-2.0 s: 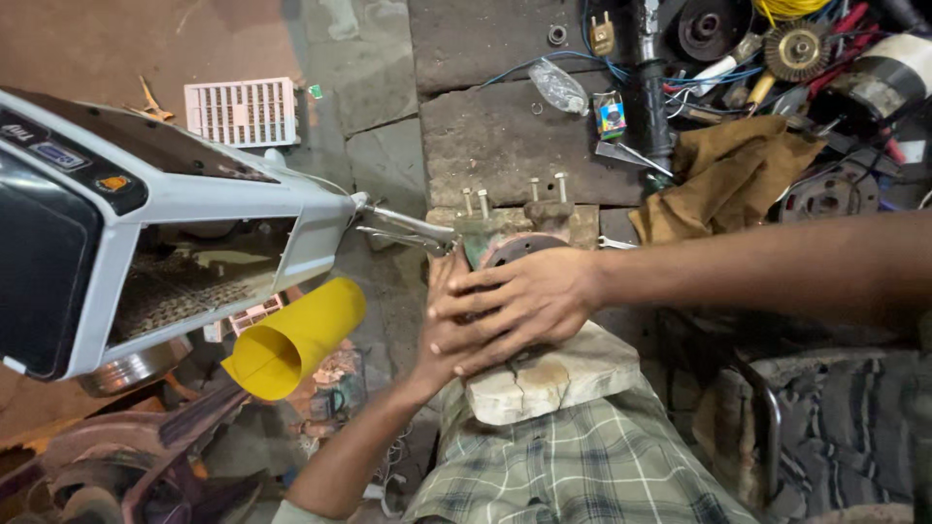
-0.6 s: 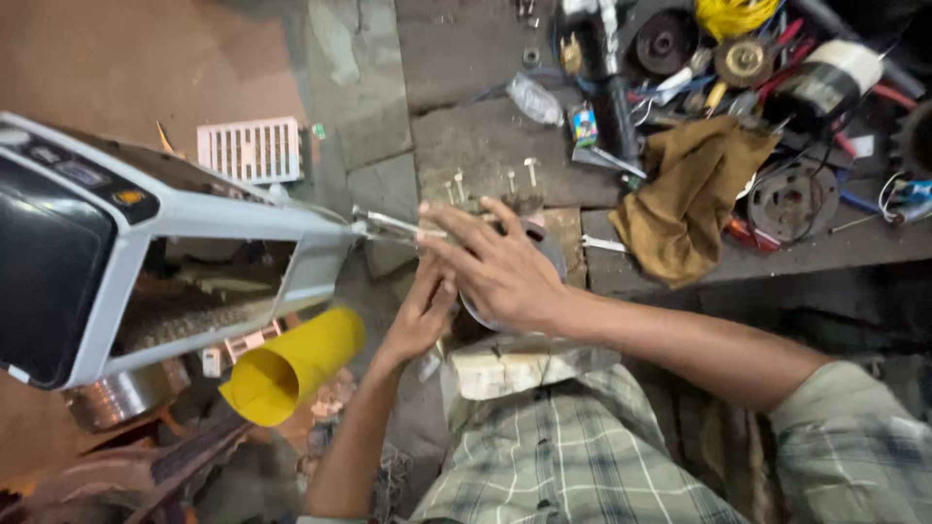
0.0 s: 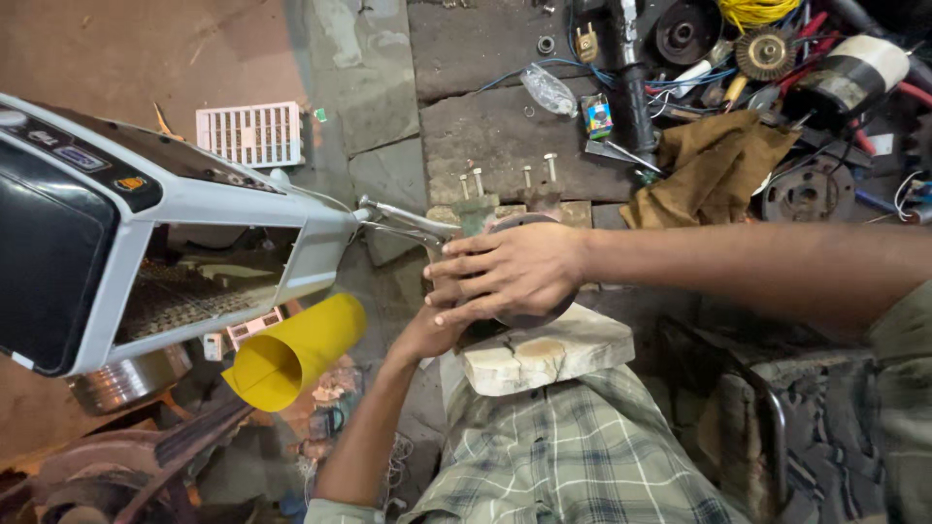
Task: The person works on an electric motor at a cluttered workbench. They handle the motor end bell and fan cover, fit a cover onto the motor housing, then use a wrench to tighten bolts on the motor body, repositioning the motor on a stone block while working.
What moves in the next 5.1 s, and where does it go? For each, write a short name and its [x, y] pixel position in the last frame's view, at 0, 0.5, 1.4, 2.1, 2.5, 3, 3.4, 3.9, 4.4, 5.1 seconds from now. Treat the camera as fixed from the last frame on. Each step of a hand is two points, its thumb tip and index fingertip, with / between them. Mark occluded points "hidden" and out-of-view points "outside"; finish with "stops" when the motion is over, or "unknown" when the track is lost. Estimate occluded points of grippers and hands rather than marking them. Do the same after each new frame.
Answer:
left hand: [482, 312]/[489, 278] [489, 299]/[464, 236] [487, 293]/[454, 236] [474, 281]/[448, 224] [509, 299]/[459, 228] [515, 302]/[465, 233] [487, 289]/[455, 237] [489, 291]/[450, 233] [504, 308]/[461, 241] [517, 296]/[485, 240]
right hand: [502, 310]/[442, 320] [489, 273]/[438, 238] [504, 326]/[442, 337] [472, 312]/[428, 286] [520, 349]/[471, 361] [523, 346]/[457, 359] [492, 319]/[434, 308] [521, 216]/[489, 173] [519, 363]/[468, 359] [543, 342]/[479, 370]

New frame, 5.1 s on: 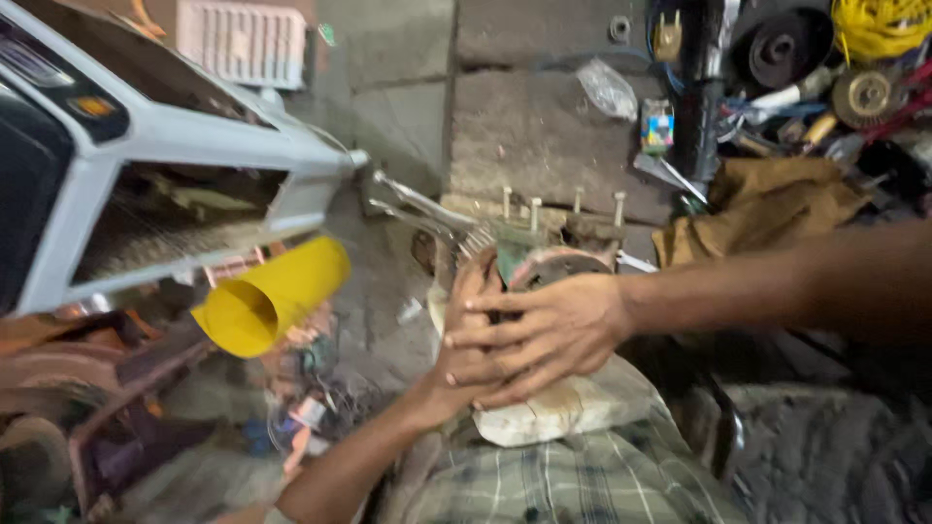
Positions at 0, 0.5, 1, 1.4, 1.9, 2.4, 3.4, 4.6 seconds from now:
left hand: [531, 326]/[506, 253] [530, 310]/[503, 261] [495, 299]/[497, 259] [524, 341]/[494, 266] [500, 317]/[487, 278] [484, 277]/[480, 251] [489, 276]/[486, 245] [477, 278]/[475, 260]
right hand: [550, 378]/[479, 404] [525, 381]/[453, 372] [489, 338]/[455, 299] [516, 377]/[463, 379] [505, 359]/[453, 361] [493, 316]/[472, 270] stops

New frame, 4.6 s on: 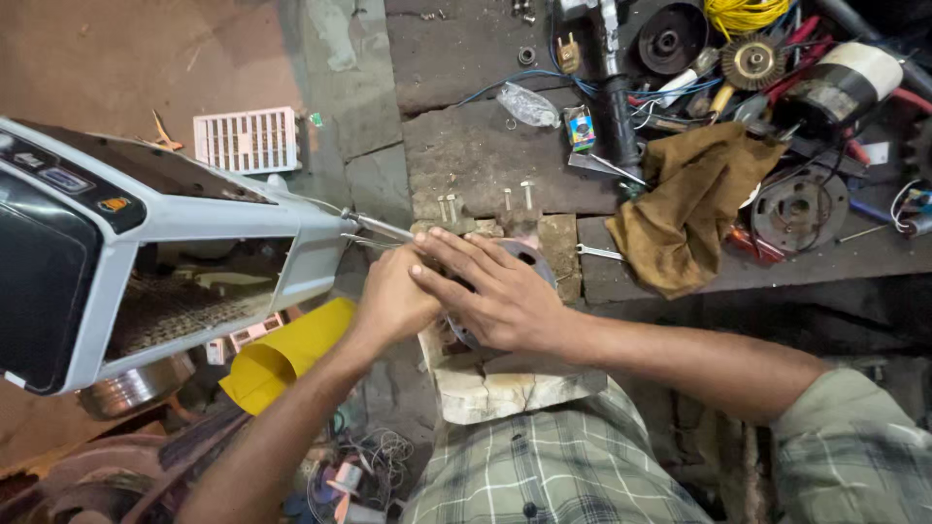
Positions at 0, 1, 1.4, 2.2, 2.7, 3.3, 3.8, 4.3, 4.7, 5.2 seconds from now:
left hand: [441, 286]/[439, 272] [442, 265]/[439, 250] [477, 330]/[436, 269] [482, 312]/[460, 269] [491, 324]/[443, 266] [449, 277]/[437, 270] [495, 325]/[447, 268] [472, 293]/[452, 267] [465, 295]/[455, 269] [488, 316]/[442, 256]
right hand: [455, 312]/[415, 271] [451, 309]/[421, 267] [477, 373]/[423, 368] [456, 317]/[410, 275] [485, 371]/[427, 374] [457, 324]/[416, 286] [491, 376]/[431, 372] [459, 351]/[407, 324] [455, 310]/[425, 271] [496, 390]/[430, 382]

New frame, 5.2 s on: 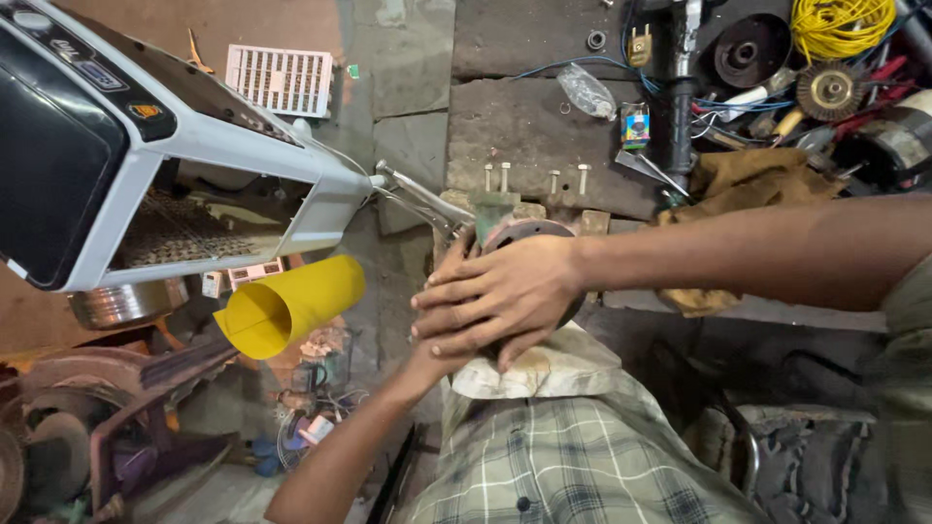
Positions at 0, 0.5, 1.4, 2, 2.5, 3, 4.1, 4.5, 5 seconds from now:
left hand: [505, 296]/[471, 228] [487, 302]/[471, 252] [512, 290]/[493, 225] [510, 293]/[482, 242] [492, 266]/[484, 224] [507, 302]/[490, 238] [494, 294]/[484, 232] [511, 290]/[496, 231] [509, 298]/[486, 247]
right hand: [503, 370]/[439, 349] [477, 326]/[420, 290] [524, 353]/[470, 373] [507, 343]/[443, 328] [476, 304]/[436, 269] [511, 333]/[451, 342] [494, 341]/[447, 329] [524, 342]/[469, 364] [502, 346]/[439, 333]

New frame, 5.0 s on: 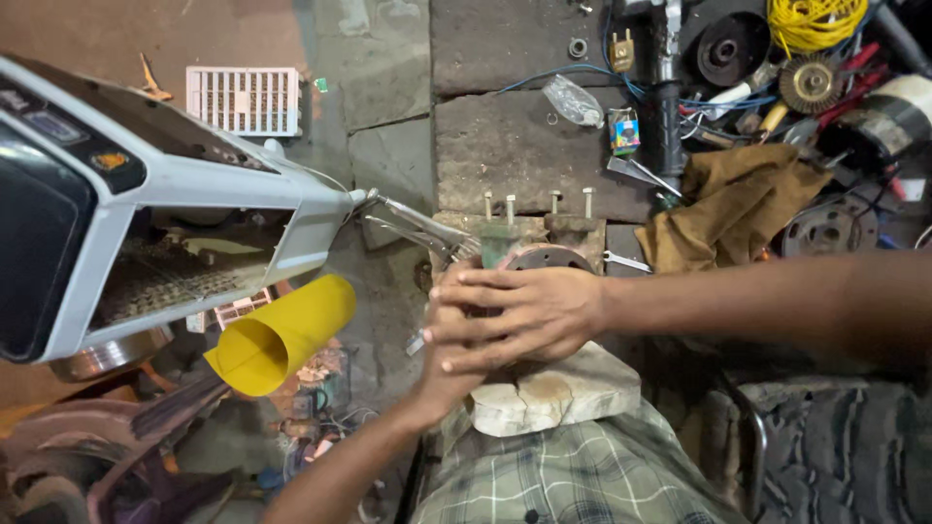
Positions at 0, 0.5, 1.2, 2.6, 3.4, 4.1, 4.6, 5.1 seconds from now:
off-white base slab: [556, 393] [556, 393] [556, 393] [556, 393] [517, 377] [543, 388] stops
left hand: [516, 320]/[486, 269] [491, 277]/[481, 259] [536, 333]/[499, 254] [462, 300]/[463, 270] [353, 163]/[380, 178] [362, 169]/[391, 180] [369, 186]/[395, 203] [368, 197]/[393, 208]
right hand: [513, 369]/[449, 366] [484, 312]/[460, 265] [541, 375]/[491, 404] [482, 341]/[436, 313] [524, 407]/[558, 365] [494, 379]/[479, 349] [506, 387]/[513, 346] [501, 381]/[514, 351]

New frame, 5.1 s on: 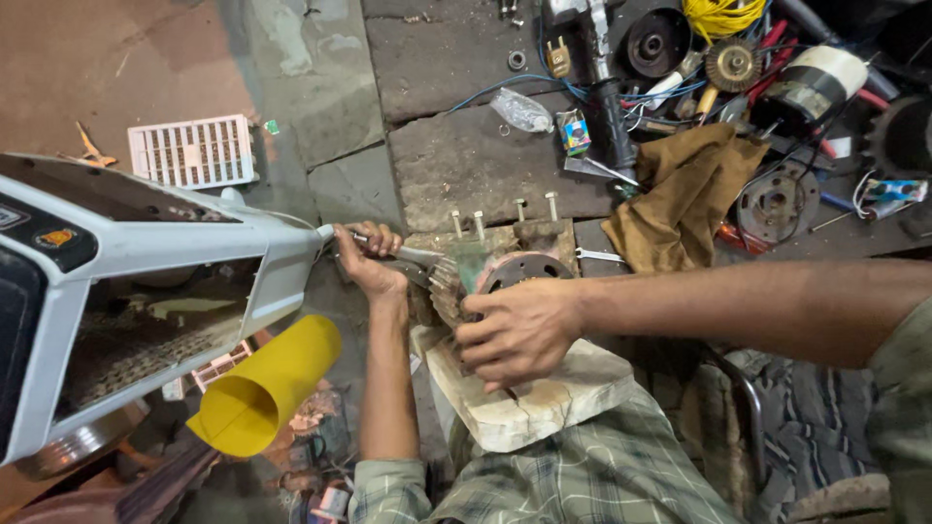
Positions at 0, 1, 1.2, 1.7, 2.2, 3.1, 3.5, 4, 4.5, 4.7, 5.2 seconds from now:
ribbed electric pump motor with brass impeller: [515, 284] [505, 295] [518, 298] [539, 325] [583, 380] [531, 295] [528, 301] [506, 293] [504, 298] stops
off-white base slab: [536, 393] [527, 386] [531, 385] [557, 414] [621, 501] [523, 310] [519, 309] [496, 288] [481, 277] stops
silver locking pliers: [403, 258] [393, 251] [398, 257] [407, 339] [450, 498] [460, 417] [461, 419] [447, 400] [411, 386] [419, 387] [415, 379]
left hand: [332, 231]/[359, 238] [364, 219]/[385, 242] [367, 230]/[388, 252] [403, 306]/[420, 318] [425, 441]/[442, 416] [459, 433]/[450, 391] [463, 419]/[448, 380] [426, 401]/[418, 355] [423, 429]/[396, 381] [441, 427]/[404, 374] [435, 427]/[399, 374]
right hand: [493, 393]/[500, 361] [522, 243]/[545, 208] [535, 221]/[544, 230] [595, 257]/[593, 275] [673, 281]/[636, 293] [618, 234]/[572, 229] [652, 268]/[574, 241] [613, 226]/[569, 251] [612, 221]/[580, 250] [612, 226]/[584, 255] [601, 219]/[591, 245]

